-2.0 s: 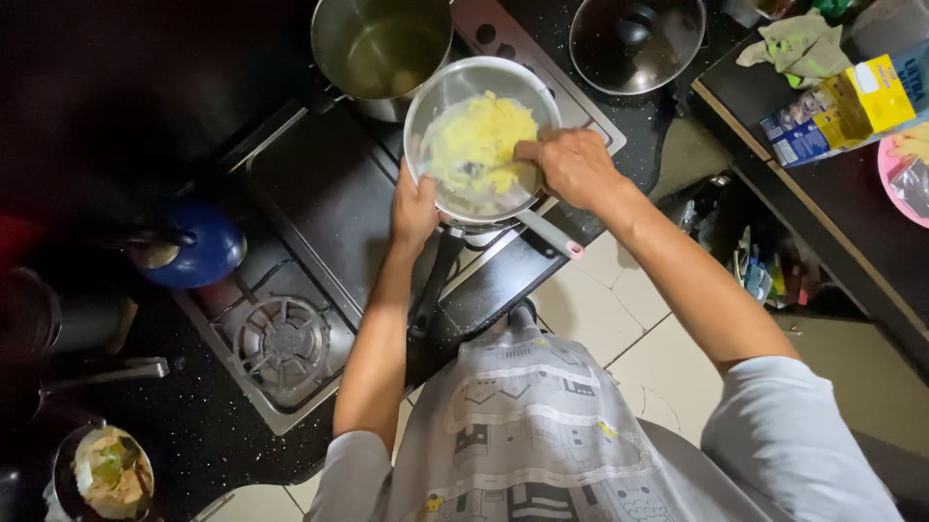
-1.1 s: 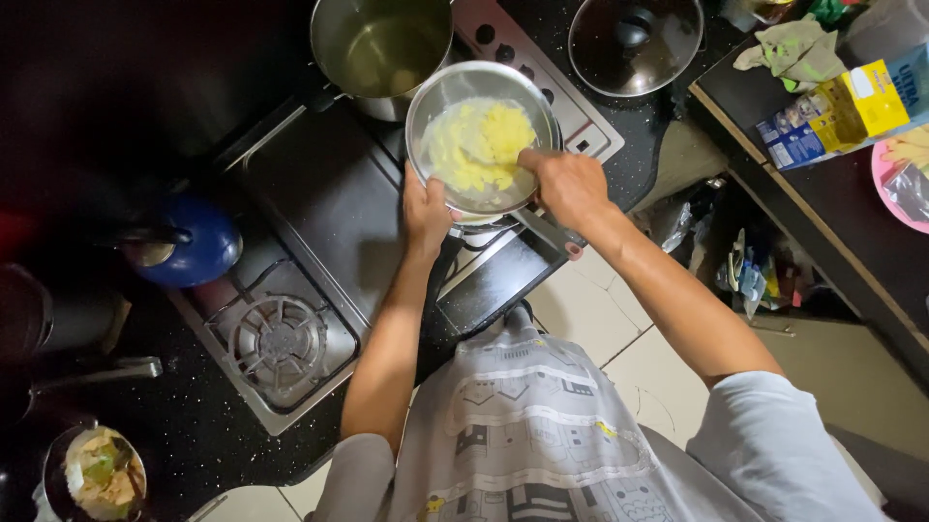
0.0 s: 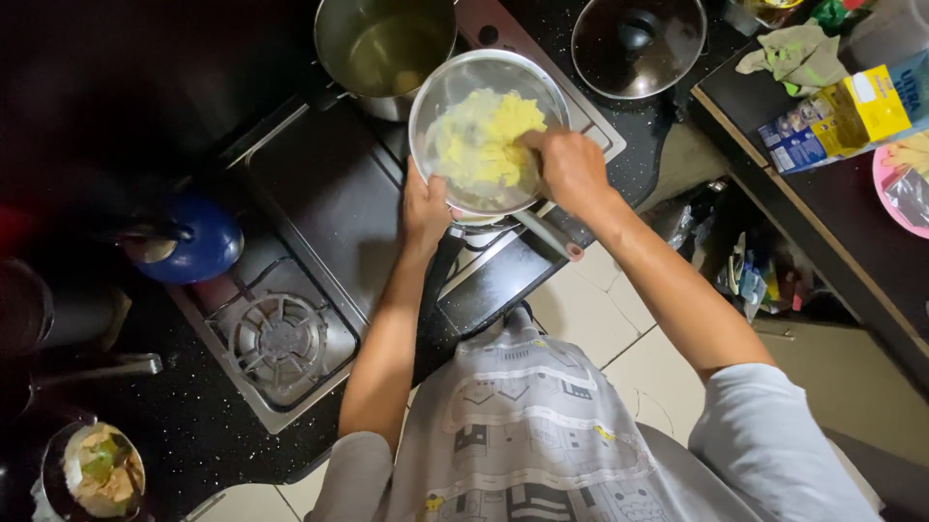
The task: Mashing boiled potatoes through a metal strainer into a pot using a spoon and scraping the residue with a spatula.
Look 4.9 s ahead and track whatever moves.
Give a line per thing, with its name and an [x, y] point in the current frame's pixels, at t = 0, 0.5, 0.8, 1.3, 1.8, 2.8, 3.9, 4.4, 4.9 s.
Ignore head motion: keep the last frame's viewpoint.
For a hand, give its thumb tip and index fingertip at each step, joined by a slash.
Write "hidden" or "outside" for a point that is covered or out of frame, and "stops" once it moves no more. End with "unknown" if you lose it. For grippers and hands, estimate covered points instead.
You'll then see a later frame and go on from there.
metal spoon: [496, 141] [489, 176] [530, 119] [496, 156] [507, 140] [484, 174] [504, 122] [509, 139] [487, 129]
left hand: [438, 174]/[431, 144] [431, 175]/[420, 139] [430, 172]/[419, 138] [436, 181]/[424, 149] [431, 179]/[420, 144] [417, 174]/[413, 146] [422, 167]/[415, 140] stops
right hand: [539, 162]/[520, 141] [540, 192]/[515, 173] [571, 151]/[559, 133] [537, 168]/[522, 156] [545, 149]/[565, 133] [522, 179]/[508, 172] [538, 154]/[527, 132] [542, 151]/[522, 133] [535, 166]/[516, 142]

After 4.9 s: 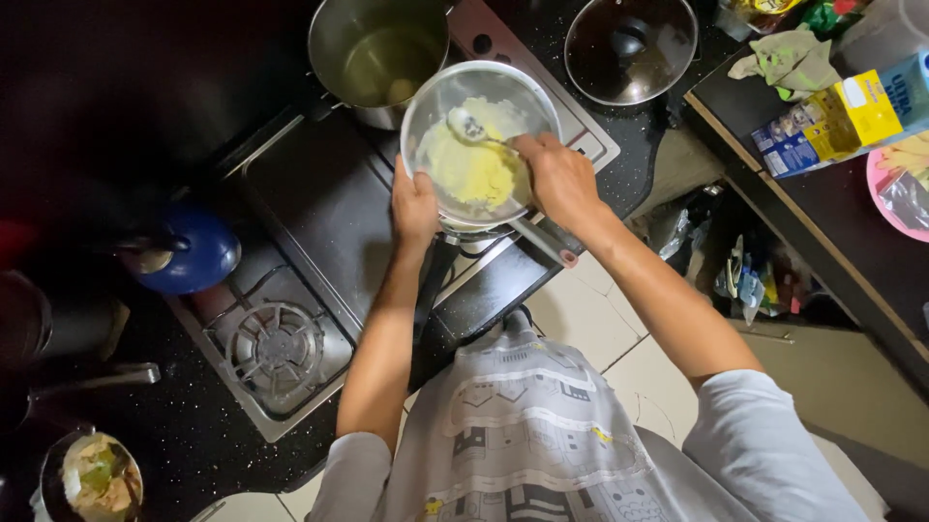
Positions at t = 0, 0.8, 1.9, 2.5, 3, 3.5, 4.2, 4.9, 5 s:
metal mesh strainer: [480, 144] [469, 138] [465, 135] [469, 139] [462, 133] [469, 144] [472, 139] [456, 129] [458, 133]
metal spoon: [483, 135] [497, 170] [505, 163] [503, 130] [489, 179] [506, 138] [519, 111] [497, 182] [489, 184]
left hand: [418, 171]/[417, 145] [412, 168]/[402, 140] [407, 168]/[400, 137] [413, 171]/[407, 141] [406, 173]/[394, 138] [413, 175]/[407, 149] [412, 168]/[403, 135] [404, 164]/[392, 132] [407, 170]/[396, 138]
right hand: [532, 171]/[513, 147] [545, 178]/[527, 169] [569, 178]/[539, 157] [549, 151]/[531, 133] [549, 186]/[517, 173] [547, 146]/[528, 129] [570, 134]/[539, 105] [553, 197]/[523, 175] [539, 197]/[514, 180]

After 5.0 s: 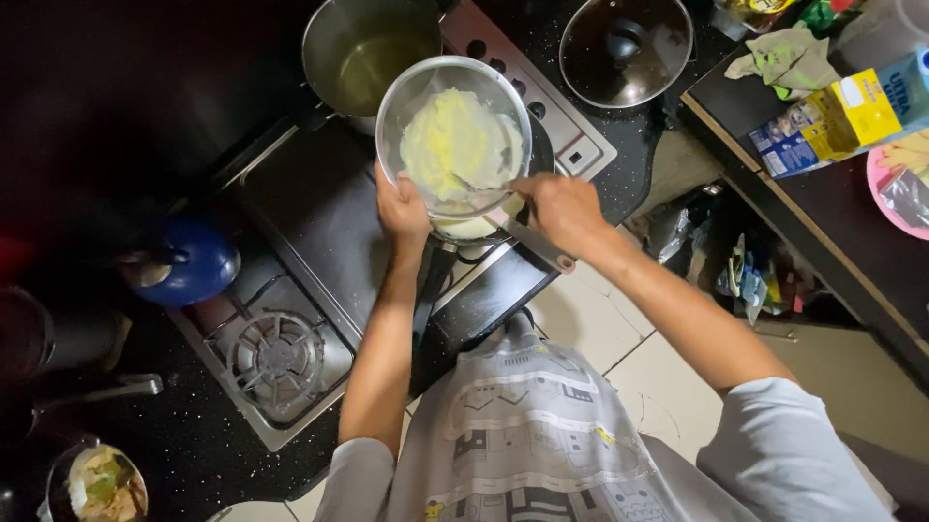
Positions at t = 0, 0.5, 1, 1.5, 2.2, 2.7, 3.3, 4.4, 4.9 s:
metal mesh strainer: [453, 138] [473, 150] [473, 147] [468, 135] [475, 142] [475, 141] [468, 147] [465, 140] [466, 138]
metal spoon: [485, 188] [485, 185] [508, 140] [509, 158] [491, 162] [475, 170] [476, 114] [486, 132] [497, 133]
left hand: [402, 176]/[391, 144] [413, 180]/[404, 147] [415, 178]/[406, 144] [411, 170]/[400, 139] [419, 171]/[409, 142] [415, 172]/[406, 144] [403, 157]/[404, 133] [397, 144]/[397, 117] [396, 145]/[394, 114]
right hand: [535, 200]/[510, 184] [532, 188]/[507, 182] [552, 160]/[534, 142] [562, 189]/[532, 166] [534, 189]/[511, 167] [531, 196]/[505, 172] [531, 118]/[503, 100] [556, 128]/[518, 118] [560, 140]/[527, 124]

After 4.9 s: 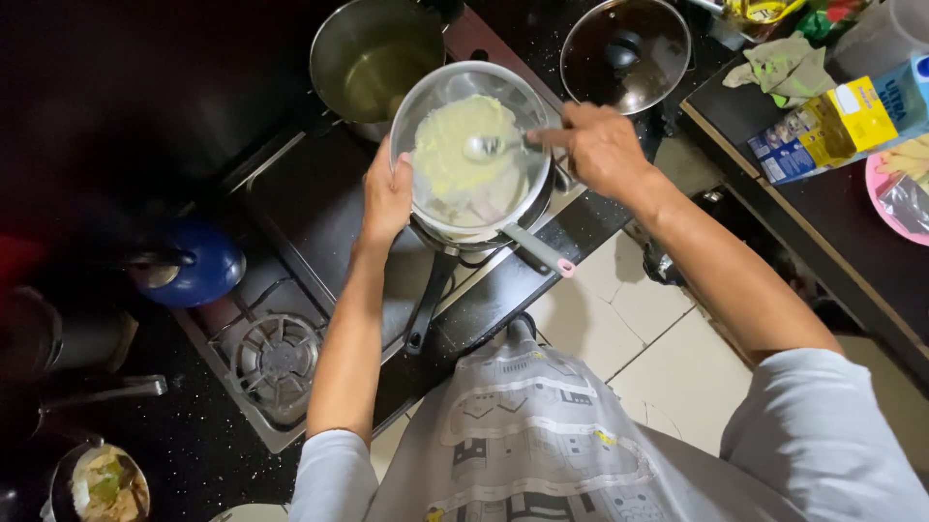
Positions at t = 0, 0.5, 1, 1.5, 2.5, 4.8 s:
metal spoon: [502, 144] [512, 171] [478, 199] [474, 203] [480, 182] [495, 212]
left hand: [403, 154]/[402, 125] [408, 156]/[405, 122] [409, 162]/[398, 135] [410, 170]/[403, 147] [415, 195]/[403, 170] unknown
right hand: [565, 151]/[531, 135] [573, 170]/[538, 159] [524, 220]/[502, 199] [523, 212]/[502, 202] [521, 207]/[517, 177] [805, 177]/[803, 182]

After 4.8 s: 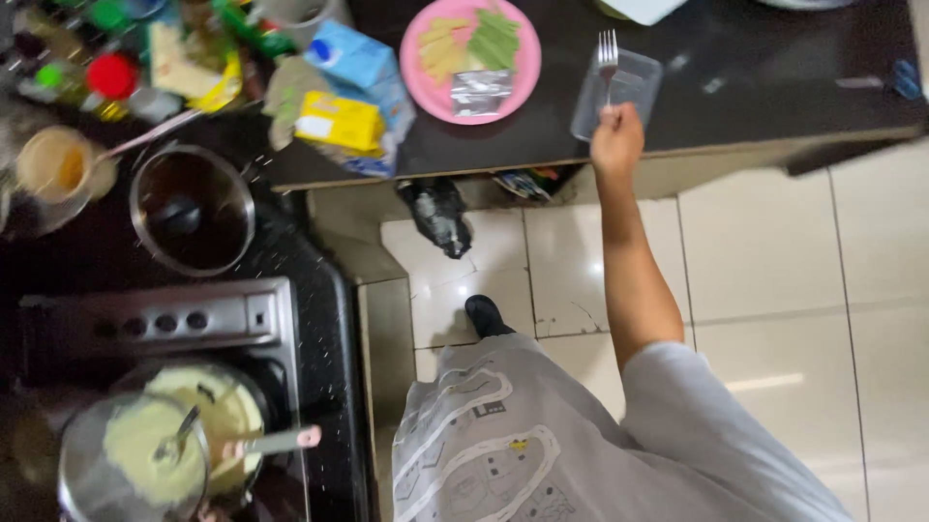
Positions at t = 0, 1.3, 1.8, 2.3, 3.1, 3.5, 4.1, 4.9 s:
metal mesh strainer: hidden [299, 238] [294, 225] [297, 224] [290, 228] [279, 231] [268, 239] [256, 239]
metal fork: [608, 73] hidden hidden hidden [164, 146] [168, 140] [166, 150] [235, 202]
whole boiled potato: hidden [203, 180] [203, 180] [178, 176] [134, 168] [136, 152] [134, 151] [222, 210]
right hand: [602, 110]/[604, 115] [199, 139]/[212, 128] [203, 143]/[212, 138] [201, 159]/[199, 136] [194, 137]/[194, 135] [202, 131]/[197, 125] [207, 144]/[190, 135] [265, 194]/[258, 187]

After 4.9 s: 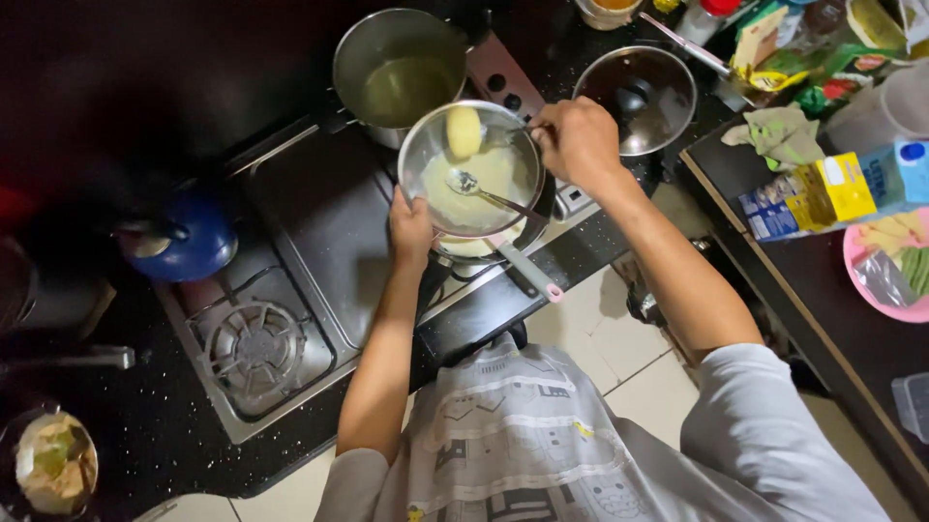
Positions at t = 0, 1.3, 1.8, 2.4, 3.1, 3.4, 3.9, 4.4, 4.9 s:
whole boiled potato: [463, 132] [470, 163] stops
glass pot lid: [636, 99] [636, 99] [636, 99] [636, 99] [636, 99] [636, 99] [636, 99] [636, 99] [646, 79]
black stove knob: [496, 83] [496, 83] [496, 83] [496, 83] [500, 69] [501, 64] [503, 65] [499, 72] [499, 72]
right hand: [538, 134]/[534, 126] outside unknown

